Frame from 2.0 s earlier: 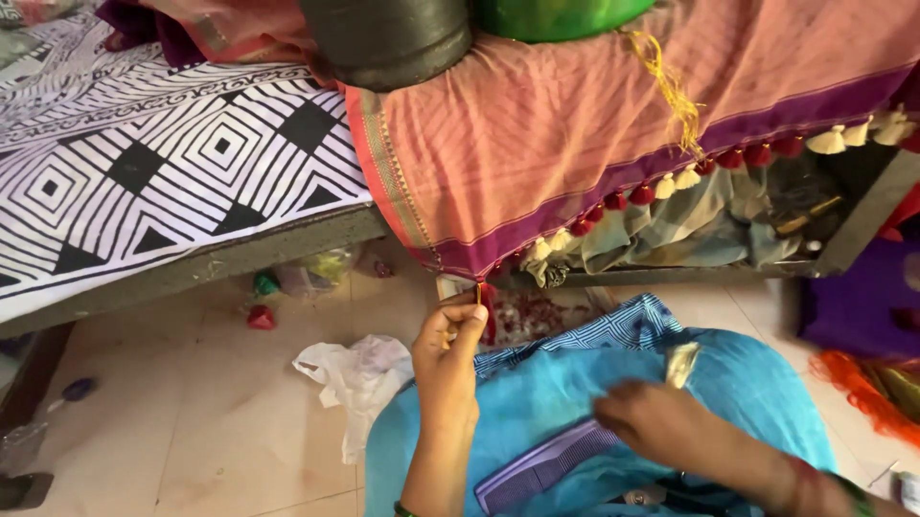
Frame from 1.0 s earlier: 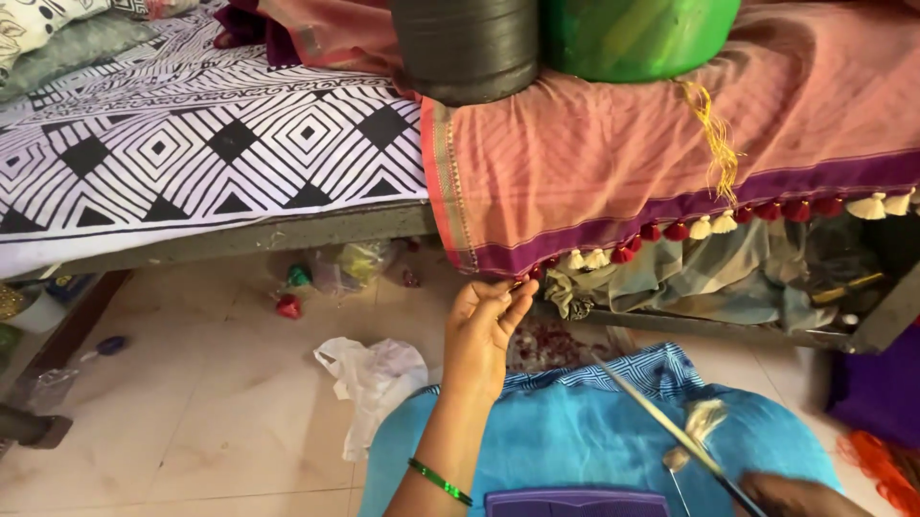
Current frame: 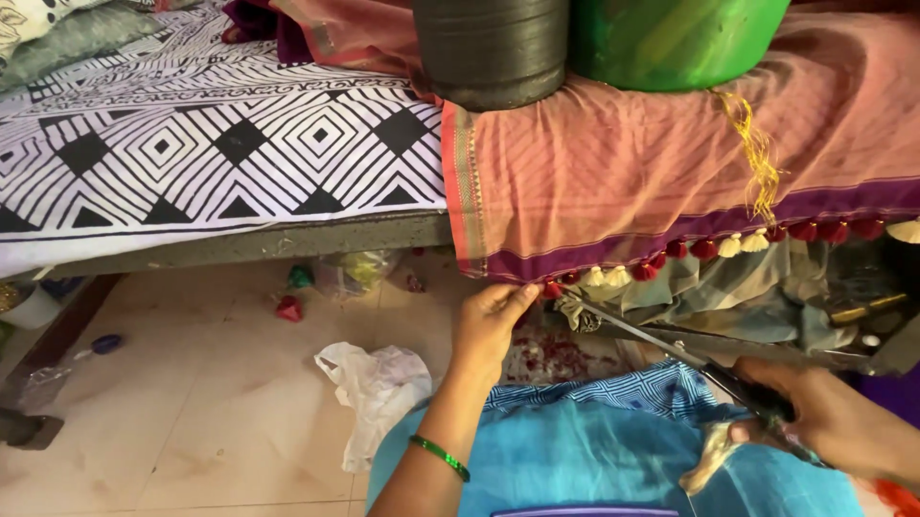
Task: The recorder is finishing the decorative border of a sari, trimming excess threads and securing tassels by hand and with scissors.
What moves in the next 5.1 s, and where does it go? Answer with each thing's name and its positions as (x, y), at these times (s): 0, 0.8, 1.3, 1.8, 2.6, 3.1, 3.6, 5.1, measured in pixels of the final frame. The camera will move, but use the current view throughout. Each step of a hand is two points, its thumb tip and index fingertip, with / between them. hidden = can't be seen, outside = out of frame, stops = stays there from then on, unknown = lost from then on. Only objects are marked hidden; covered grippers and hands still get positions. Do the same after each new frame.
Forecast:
black-handled scissors: (690, 359) (618, 317) (658, 385) hidden hidden hidden hidden hidden
peach sari with purple tasselled border: (661, 172) (646, 173) (649, 168) (649, 168) (663, 170) (680, 169) (654, 167) (615, 163)
dark red thread bundle: hidden (527, 336) (503, 331) (543, 325) (631, 381) (634, 362) (581, 340) hidden
left hand: (532, 290)/(539, 293) (525, 315)/(538, 318) (498, 310)/(509, 308) (523, 303)/(537, 299) (534, 280)/(546, 285) (563, 279)/(566, 285) (523, 284)/(526, 285) (516, 301)/(520, 290)
right hand: (732, 434)/(739, 399) (665, 382)/(674, 330) (722, 430)/(705, 414) (608, 414)/(589, 374) (621, 376)/(619, 371) (628, 367)/(635, 360) (581, 337)/(585, 329) (540, 322)/(531, 317)

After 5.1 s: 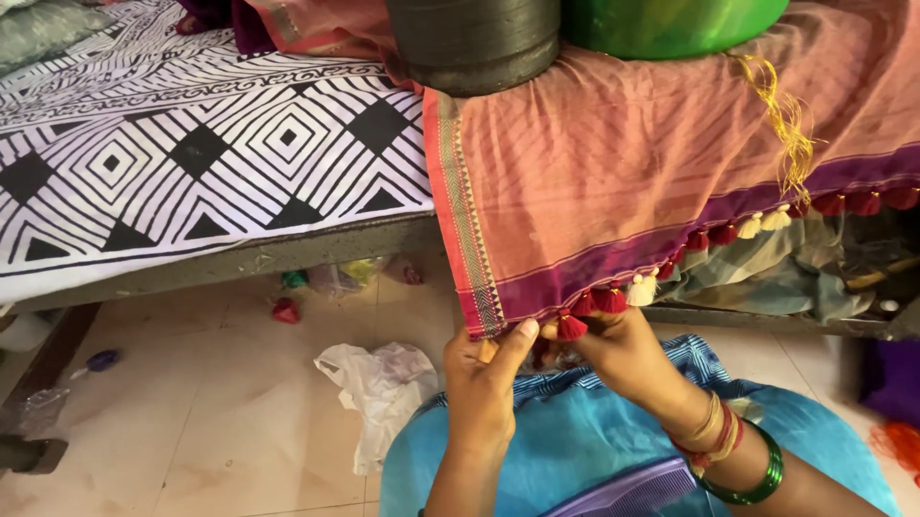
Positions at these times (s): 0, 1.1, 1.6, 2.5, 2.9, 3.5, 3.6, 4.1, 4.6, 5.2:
dark red thread bundle: hidden hidden (537, 334) (550, 295) (531, 332) (527, 326) (532, 329) hidden hidden hidden
right hand: (555, 334)/(546, 329) (546, 338)/(538, 333) (554, 302)/(554, 291) (599, 257)/(601, 256) (572, 380)/(571, 356) (537, 298)/(530, 318) (537, 297)/(528, 315) (531, 317)/(519, 312) (534, 321)/(521, 334) (544, 307)/(533, 323)

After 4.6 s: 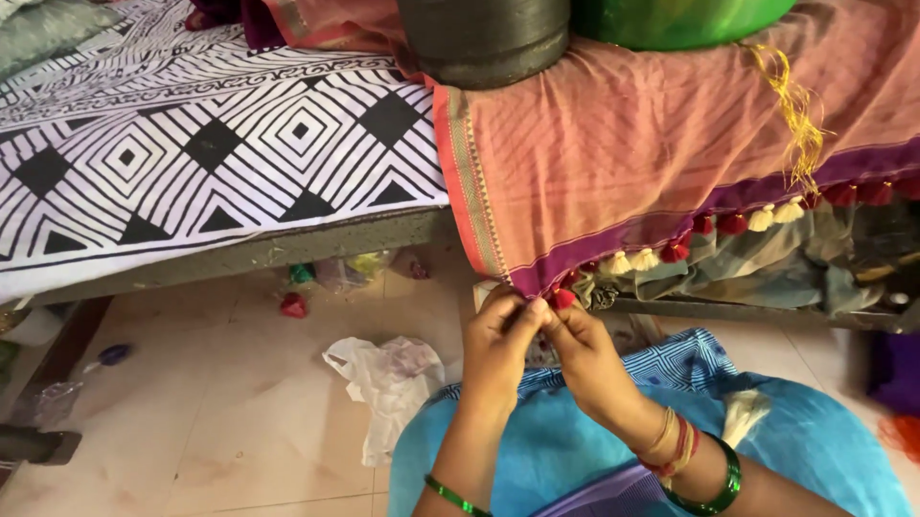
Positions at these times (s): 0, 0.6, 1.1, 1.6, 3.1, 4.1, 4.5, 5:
left hand: (538, 304)/(542, 306) (539, 307)/(530, 299) (536, 304)/(546, 306) (538, 305)/(546, 304) (533, 303)/(545, 304) (539, 304)/(552, 308) (546, 303)/(559, 306) (540, 321)/(543, 325)
right hand: (546, 316)/(533, 329) (556, 302)/(545, 318) (616, 304)/(613, 301) (827, 116)/(826, 113) (574, 354)/(570, 353) (573, 368)/(542, 319) (567, 383)/(557, 326) (561, 309)/(546, 296)

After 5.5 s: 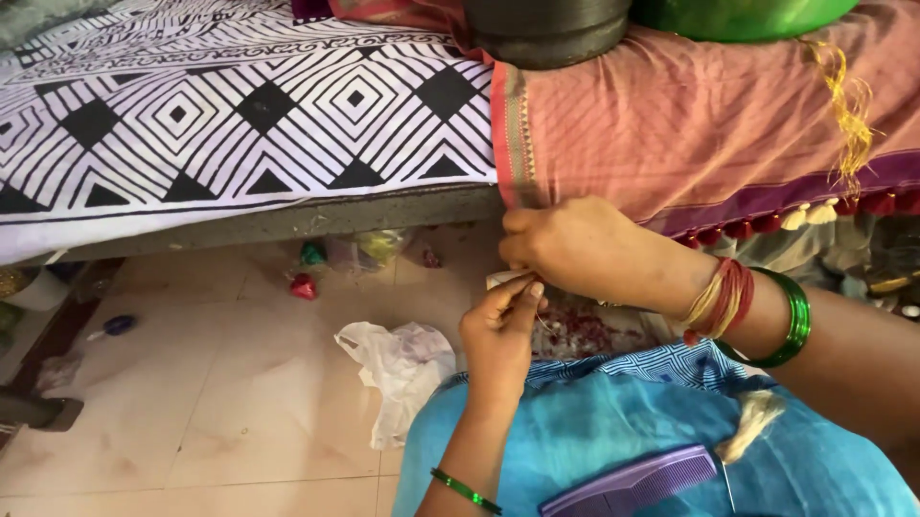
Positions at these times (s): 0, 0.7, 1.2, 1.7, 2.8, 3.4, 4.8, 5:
dark red thread bundle: (558, 301) (543, 292) hidden hidden (542, 287) (552, 297) hidden hidden
left hand: (537, 289)/(537, 278) (537, 301)/(538, 294) (537, 303)/(532, 297) (535, 301)/(536, 300) (539, 297)/(536, 295) (524, 288)/(529, 297) (550, 304)/(549, 299) (543, 301)/(545, 301)
right hand: (524, 272)/(526, 267) (560, 302)/(549, 277) (556, 303)/(525, 286) (534, 288)/(529, 276) (560, 286)/(553, 272) (558, 290)/(554, 300) (569, 297)/(557, 280) (566, 307)/(551, 289)

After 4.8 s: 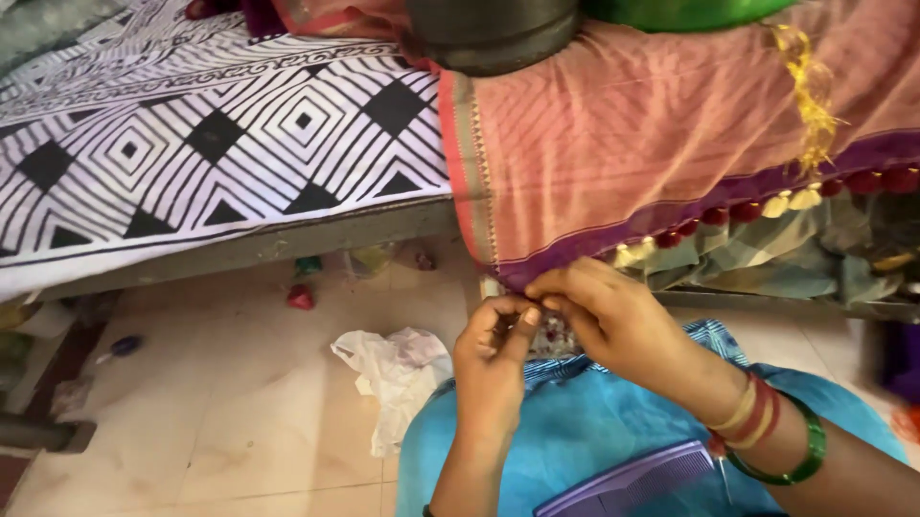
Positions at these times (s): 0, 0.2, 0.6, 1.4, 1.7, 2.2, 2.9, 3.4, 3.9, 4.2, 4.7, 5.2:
peach sari with purple tasselled border: (661, 136) (653, 136) (654, 141) (650, 137) (648, 141) (649, 141) (649, 145) (642, 142) stops
single gold thread strand: hidden hidden hidden hidden (531, 308) (528, 305) (510, 301) (512, 302) (510, 308) (516, 313) hidden hidden
left hand: (535, 313)/(534, 307) (527, 310)/(530, 311) (533, 313)/(534, 314) (516, 317)/(536, 283) (507, 324)/(511, 312) (508, 314)/(503, 313) (492, 309)/(489, 314) (493, 309)/(494, 311) (491, 311)/(493, 313) (496, 308)/(491, 312) (503, 311)/(502, 313) (525, 319)/(521, 316)
right hand: (551, 307)/(537, 291) (548, 317)/(529, 302) (555, 316)/(545, 297) (555, 314)/(551, 305) (558, 308)/(553, 300) (563, 310)/(549, 302) (567, 304)/(559, 289) (538, 319)/(534, 302) (537, 321)/(533, 306) (546, 316)/(534, 305) (565, 314)/(546, 299) (537, 312)/(525, 299)

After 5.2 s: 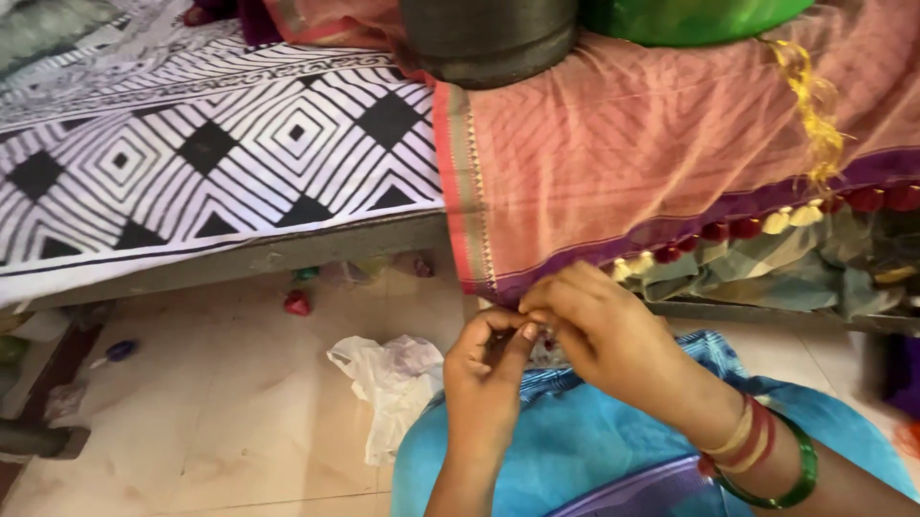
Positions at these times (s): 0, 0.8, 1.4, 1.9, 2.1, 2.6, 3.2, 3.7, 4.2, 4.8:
black-handled scissors: hidden hidden hidden hidden hidden outside outside (654, 415) (685, 390) (673, 347)
peach sari with purple tasselled border: (655, 149) (652, 145) (647, 151) (645, 149) (666, 159) (661, 171) (660, 166) (655, 161) (653, 152) (659, 153)
dark red thread bundle: (530, 329) (530, 329) (530, 329) (530, 329) (530, 329) (530, 329) (532, 328) hidden hidden (516, 316)
single gold thread strand: hidden hidden (535, 323) (526, 325) (518, 332) (525, 324) (524, 321) (512, 330) hidden hidden
left hand: (532, 328)/(529, 325) (526, 328)/(524, 325) (507, 316)/(507, 320) (527, 345)/(526, 341) (518, 352)/(515, 350) (526, 344)/(524, 340) (518, 335)/(513, 336) (502, 337)/(500, 341) (517, 297)/(516, 292) (516, 340)/(524, 341)
right hand: (546, 322)/(534, 309) (556, 327)/(541, 311) (559, 317)/(565, 321) (567, 401)/(560, 388) (646, 494)/(635, 476) outside outside (700, 483)/(708, 464) (741, 468)/(742, 433) (744, 406)/(755, 350)

